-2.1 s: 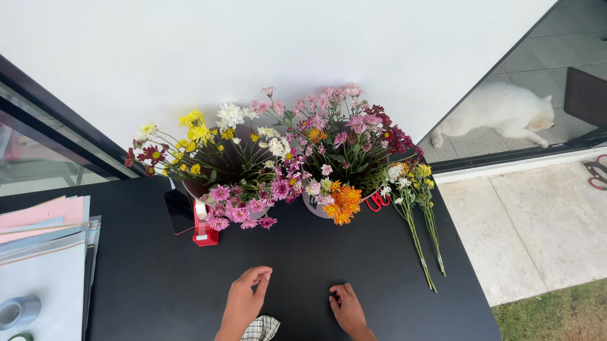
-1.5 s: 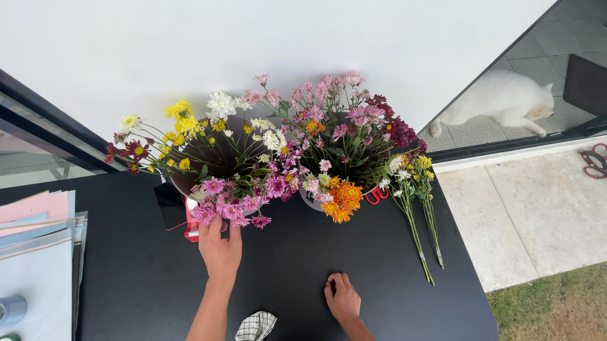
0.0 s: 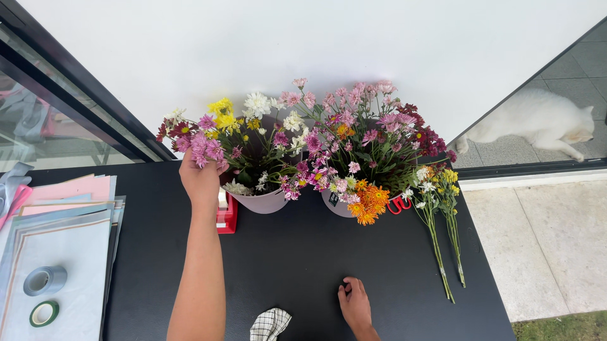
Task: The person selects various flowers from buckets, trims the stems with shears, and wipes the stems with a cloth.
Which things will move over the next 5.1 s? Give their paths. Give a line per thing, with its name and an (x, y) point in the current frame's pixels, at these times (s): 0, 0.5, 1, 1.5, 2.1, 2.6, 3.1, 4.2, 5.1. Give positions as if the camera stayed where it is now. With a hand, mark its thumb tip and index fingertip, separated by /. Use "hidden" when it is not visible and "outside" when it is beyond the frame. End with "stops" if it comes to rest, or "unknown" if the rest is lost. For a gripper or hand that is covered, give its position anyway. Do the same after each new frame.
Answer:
pink chrysanthemum stem: (209, 153) (212, 166) (220, 177) (195, 177) (170, 174) (133, 273) (200, 318) outside outside
left hand: (213, 163)/(211, 143) (214, 177)/(202, 156) (242, 188)/(190, 174) (223, 188)/(157, 175) (185, 190)/(97, 176) (133, 307)/(114, 320) unknown
right hand: (341, 288)/(344, 283) (251, 179)/(250, 155) (258, 164)/(254, 159) (242, 152)/(242, 139) (239, 186)/(233, 178) (237, 206)/(226, 201) (253, 238)/(242, 237) outside outside

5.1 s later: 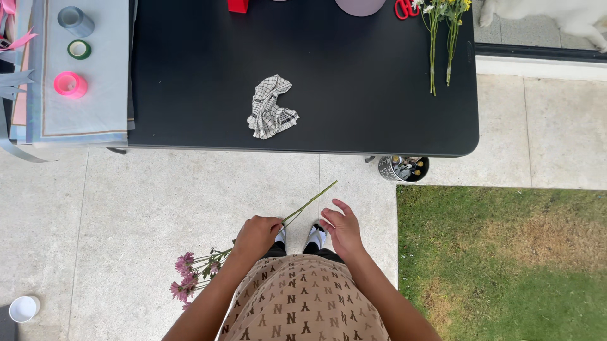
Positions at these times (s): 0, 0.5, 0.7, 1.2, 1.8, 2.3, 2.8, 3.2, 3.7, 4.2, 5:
pink chrysanthemum stem: (220, 258) (242, 259) (243, 259) (241, 259) (231, 249) (219, 261) (217, 264) (212, 278) (196, 312) (144, 250) (154, 189)
white checked cloth: (270, 107) (270, 107) (270, 107) (270, 107) (270, 107) (270, 107) (270, 107) (270, 107) (270, 107) (273, 109) (235, 137)
left hand: (276, 228)/(281, 228) (299, 242)/(299, 244) (302, 244)/(300, 247) (299, 243)/(299, 245) (301, 229)/(300, 230) (299, 230)/(298, 228) (291, 230)/(290, 229) (274, 231)/(271, 231) (240, 229)/(240, 236) (197, 184)/(200, 193) (201, 141)/(195, 152)
right hand: (324, 211)/(331, 203) (352, 227)/(355, 225) (355, 226)/(359, 225) (353, 225)/(357, 222) (347, 213)/(344, 214) (340, 207)/(340, 204) (332, 211)/(338, 204) (332, 206)/(329, 212) (310, 177)/(317, 164) (254, 118)/(266, 103) (214, 114)/(223, 115)

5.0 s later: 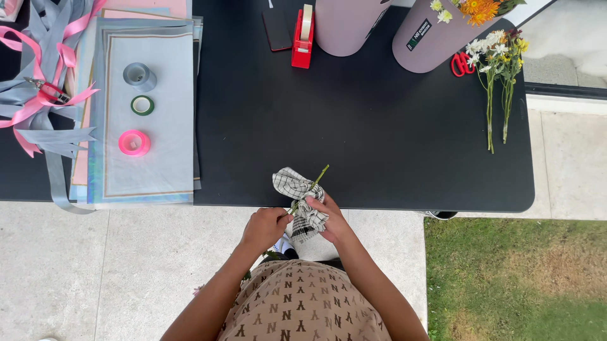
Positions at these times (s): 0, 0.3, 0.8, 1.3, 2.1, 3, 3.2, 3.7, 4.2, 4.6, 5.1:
pink chrysanthemum stem: (249, 272) (232, 263) (240, 270) (271, 275) (262, 280) (256, 281) (253, 277) (242, 279) (245, 264) (258, 169) (259, 163)
white checked cloth: (302, 196) (311, 202) (341, 210) (333, 209) (354, 191) (348, 182) (348, 180) (389, 163) (350, 199) (329, 200) (320, 211)
left hand: (291, 218)/(284, 228) (301, 221)/(294, 229) (308, 236)/(302, 242) (328, 231)/(321, 236) (328, 227)/(321, 235) (323, 229)/(322, 239) (321, 228)/(318, 238) (309, 227)/(309, 237) (314, 233)/(311, 237) (332, 225)/(332, 219) (309, 194)/(307, 191)
right hand: (312, 196)/(314, 192) (313, 187)/(319, 196) (346, 195)/(350, 202) (348, 196)/(349, 200) (371, 177)/(370, 178) (365, 184)/(366, 179) (368, 181)/(368, 178) (394, 176)/(399, 159) (332, 224)/(329, 212) (334, 204)/(338, 197) (327, 215)/(329, 205)

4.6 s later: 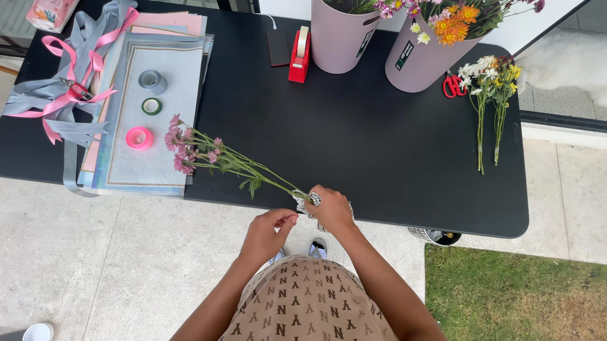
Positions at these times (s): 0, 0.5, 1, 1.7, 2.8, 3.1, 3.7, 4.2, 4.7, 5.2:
pink chrysanthemum stem: (235, 163) (233, 155) (223, 151) (215, 156) (230, 150) (225, 149) (240, 137) (234, 146) (230, 154) (221, 166)
white checked cloth: (308, 204) (297, 212) (292, 219) (301, 230) (295, 242) (296, 243) (297, 238) (299, 244) (304, 255) (315, 251)
left hand: (293, 218)/(295, 213) (277, 187)/(278, 186) (273, 185)/(270, 188) (270, 186)/(267, 190) (270, 194)/(273, 191) (266, 191)/(271, 187) (281, 198)/(281, 195) (274, 204)/(274, 203) (273, 199)/(279, 189) (269, 195)/(277, 189)
right hand: (305, 203)/(311, 197) (294, 210)/(299, 202) (288, 222)/(295, 212) (293, 227)/(301, 217) (292, 233)/(292, 223) (292, 233)/(293, 225) (294, 225)/(295, 219) (289, 229)/(290, 224) (298, 232)/(294, 237) (308, 226)/(303, 236)

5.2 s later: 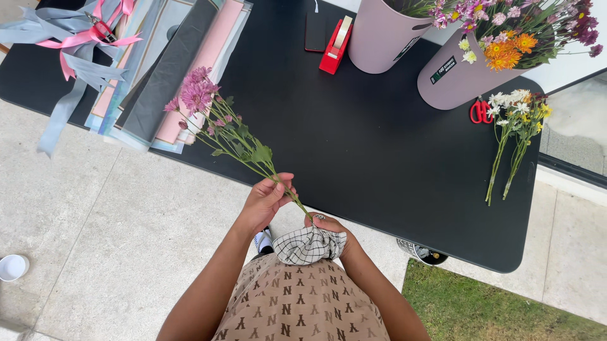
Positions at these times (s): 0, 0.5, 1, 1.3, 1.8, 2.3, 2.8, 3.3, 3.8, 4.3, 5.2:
pink chrysanthemum stem: (239, 142) (199, 141) (180, 170) (160, 195) (62, 212) outside outside outside outside outside outside
white checked cloth: (308, 244) (330, 213) (286, 200) (274, 226) (317, 164) (331, 171) stops
red-handled pruning shears: (103, 31) (103, 31) (103, 31) (103, 31) (103, 31) (103, 31) (103, 31) (99, 28) (107, 31) (101, 12) (204, 47)
left hand: (283, 182)/(292, 177) (257, 174)/(258, 170) (246, 191)/(245, 187) (230, 205)/(229, 203) (146, 198)/(146, 196) (37, 184)/(40, 183) outside/(6, 170) outside outside outside/(3, 97) (34, 43)/(37, 45)
right hand: (312, 220)/(305, 229) (326, 198)/(335, 192) (282, 220)/(279, 190) (266, 227)/(264, 217) (288, 170)/(295, 154) (183, 132)/(188, 128) (117, 106)/(122, 106) (95, 35)/(99, 30) (95, 35)/(103, 22) (82, 13)/(96, 9) (185, 42)/(196, 40)

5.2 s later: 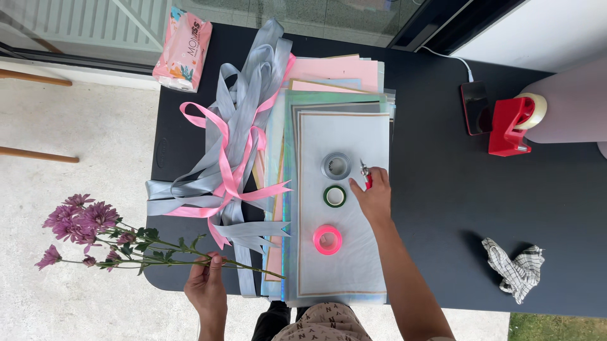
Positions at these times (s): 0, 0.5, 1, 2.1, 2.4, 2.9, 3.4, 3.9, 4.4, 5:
pink chrysanthemum stem: (142, 246) (129, 246) (99, 232) (205, 210) (316, 260) outside outside (541, 326) (552, 286) (531, 308)
red-handled pruning shears: (366, 174) (331, 174) (248, 163) (325, 286) outside outside outside outside outside outside
grey-blue ribbon roll: (336, 167) (337, 164) (247, 145) (235, 156) stops
left hand: (217, 258)/(217, 256) (199, 263)/(201, 260) (166, 254)/(168, 251) (252, 267)/(255, 264) (338, 321)/(338, 319) outside outside outside outside/(546, 340) outside
right hand: (353, 181)/(363, 174) (332, 181)/(335, 174) (255, 169)/(247, 155) (330, 292)/(316, 283) outside outside outside outside outside outside

